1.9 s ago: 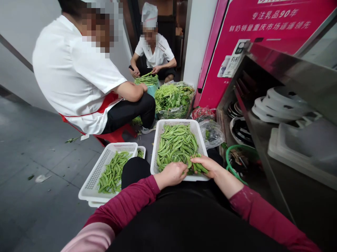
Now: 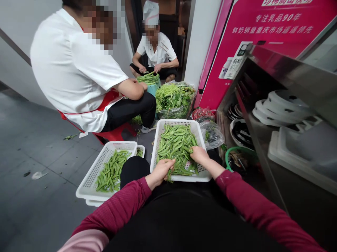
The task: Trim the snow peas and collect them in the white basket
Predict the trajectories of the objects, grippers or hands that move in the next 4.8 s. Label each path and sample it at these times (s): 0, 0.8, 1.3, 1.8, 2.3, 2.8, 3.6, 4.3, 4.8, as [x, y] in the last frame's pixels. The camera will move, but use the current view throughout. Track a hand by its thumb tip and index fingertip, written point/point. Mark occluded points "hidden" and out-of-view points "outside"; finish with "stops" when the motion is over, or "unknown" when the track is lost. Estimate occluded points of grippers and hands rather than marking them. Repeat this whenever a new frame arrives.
handful of green snow peas: [192, 150] [197, 160] [194, 167] [198, 172] [201, 180] [202, 182] [234, 155] [230, 157] [193, 153]
left hand: [176, 159]/[172, 169] [182, 165]/[184, 167] [184, 162]/[185, 167] [186, 173]/[185, 175] [178, 157]/[181, 154] [180, 187]/[178, 189] [218, 126]/[214, 124] [224, 104]/[225, 117] [184, 185]/[185, 187]
right hand: [192, 154]/[190, 152] [190, 152]/[191, 153] [190, 156]/[191, 159] [189, 162]/[189, 163] [194, 176]/[190, 174] [192, 181]/[190, 177] [237, 148]/[238, 150] [230, 147]/[229, 148] [186, 148]/[186, 143]

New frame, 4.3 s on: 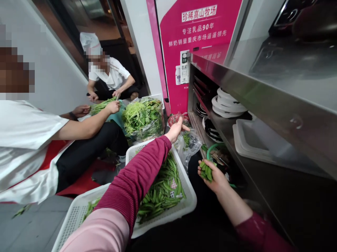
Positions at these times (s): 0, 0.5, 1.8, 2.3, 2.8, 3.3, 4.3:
handful of green snow peas: [206, 171] [163, 192] hidden hidden hidden hidden hidden
left hand: [181, 118]/[187, 129] [168, 238]/[170, 238] [161, 233]/[164, 241] [165, 233]/[168, 238] [160, 205]/[162, 202] [164, 200]/[165, 207] [148, 194]/[147, 194]
right hand: [202, 160]/[203, 160] [153, 190]/[155, 180] [177, 190]/[176, 191] [179, 195]/[176, 195] [166, 192]/[165, 192] [172, 198]/[159, 195] [175, 191]/[170, 184]

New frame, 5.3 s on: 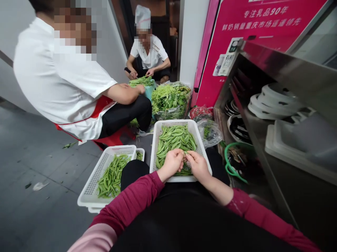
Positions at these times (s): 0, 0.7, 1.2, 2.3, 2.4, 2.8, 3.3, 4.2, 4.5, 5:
small bunch of green snow peas: hidden hidden [192, 164] [199, 155] hidden hidden hidden [193, 170] [201, 159] [202, 160]
left hand: [183, 151]/[184, 158] [173, 162]/[177, 161] [185, 165]/[185, 168] [187, 164]/[187, 170] [186, 167]/[185, 172] [179, 159]/[181, 162] [178, 167]/[180, 167] [184, 175]/[185, 179] [176, 165]/[178, 168] [187, 168]/[189, 172]
right hand: [187, 153]/[183, 153] [192, 164]/[191, 166] [191, 167]/[187, 166] [196, 153]/[191, 149] [192, 158]/[189, 155] [192, 151]/[189, 153] [191, 164]/[189, 167] [189, 178]/[188, 177] [191, 159]/[188, 158] [196, 156]/[192, 156]

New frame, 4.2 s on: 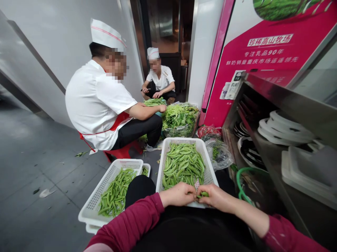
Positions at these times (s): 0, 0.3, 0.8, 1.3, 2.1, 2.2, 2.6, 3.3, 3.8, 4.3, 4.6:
small bunch of green snow peas: [203, 194] [212, 181] [214, 182] [209, 172] [200, 178] [199, 179] [202, 183] [209, 184] [218, 183] [215, 177] [204, 188]
left hand: [194, 198]/[195, 203] [186, 185]/[187, 189] [197, 189]/[199, 195] [191, 179]/[192, 185] [190, 183]/[185, 190] [190, 183]/[188, 187] [195, 184]/[193, 188] [193, 187]/[192, 188] [184, 183]/[184, 186] [198, 184]/[196, 191] [198, 189]/[193, 194]
right hand: [200, 202]/[198, 201] [201, 180]/[198, 179] [206, 177]/[202, 177] [202, 168]/[199, 170] [198, 184]/[197, 185] [196, 184]/[195, 183] [196, 188]/[196, 186] [201, 183]/[199, 183] [212, 174]/[210, 174] [207, 177]/[206, 175] [202, 192]/[201, 191]

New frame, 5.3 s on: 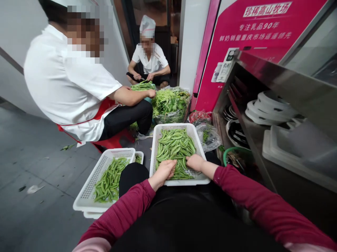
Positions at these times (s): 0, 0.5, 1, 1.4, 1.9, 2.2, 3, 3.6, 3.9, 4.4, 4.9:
small bunch of green snow peas: [195, 160] [197, 155] [195, 163] [196, 166] [209, 156] [205, 159] [195, 157] [190, 156] [195, 160] [200, 160] [204, 163]
left hand: [177, 160]/[171, 168] [185, 165]/[186, 163] [188, 169]/[187, 167] [186, 166]/[188, 170] [175, 165]/[180, 164] [186, 167]/[188, 171] [169, 156]/[165, 164] [178, 164]/[175, 169] [185, 163]/[186, 167] [182, 169]/[180, 171] [188, 170]/[193, 173]
right hand: [190, 165]/[191, 168] [190, 157]/[190, 157] [188, 164]/[188, 162] [190, 167]/[185, 166] [200, 155]/[198, 153] [197, 157]/[195, 155] [185, 162]/[187, 159] [187, 159]/[186, 158] [192, 164]/[187, 162] [193, 160]/[189, 158] [197, 160]/[192, 158]

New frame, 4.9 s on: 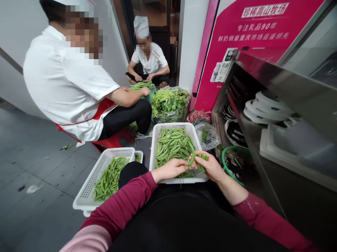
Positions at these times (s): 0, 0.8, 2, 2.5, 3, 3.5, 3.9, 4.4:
small bunch of green snow peas: [202, 160] [197, 150] [194, 159] [194, 162] [200, 159] [204, 158] [194, 168] [194, 159]
left hand: [186, 168]/[191, 170] [168, 158]/[166, 164] [183, 165]/[180, 170] [185, 162]/[187, 164] [181, 164]/[181, 167] [184, 165]/[188, 168] [186, 169]/[181, 174] [164, 155]/[161, 161]
right hand: [195, 157]/[190, 156] [190, 154]/[192, 155] [197, 161]/[195, 159] [193, 162]/[189, 161] [193, 160]/[192, 158] [195, 158]/[196, 156] [194, 168]/[188, 166] [190, 163]/[188, 159]

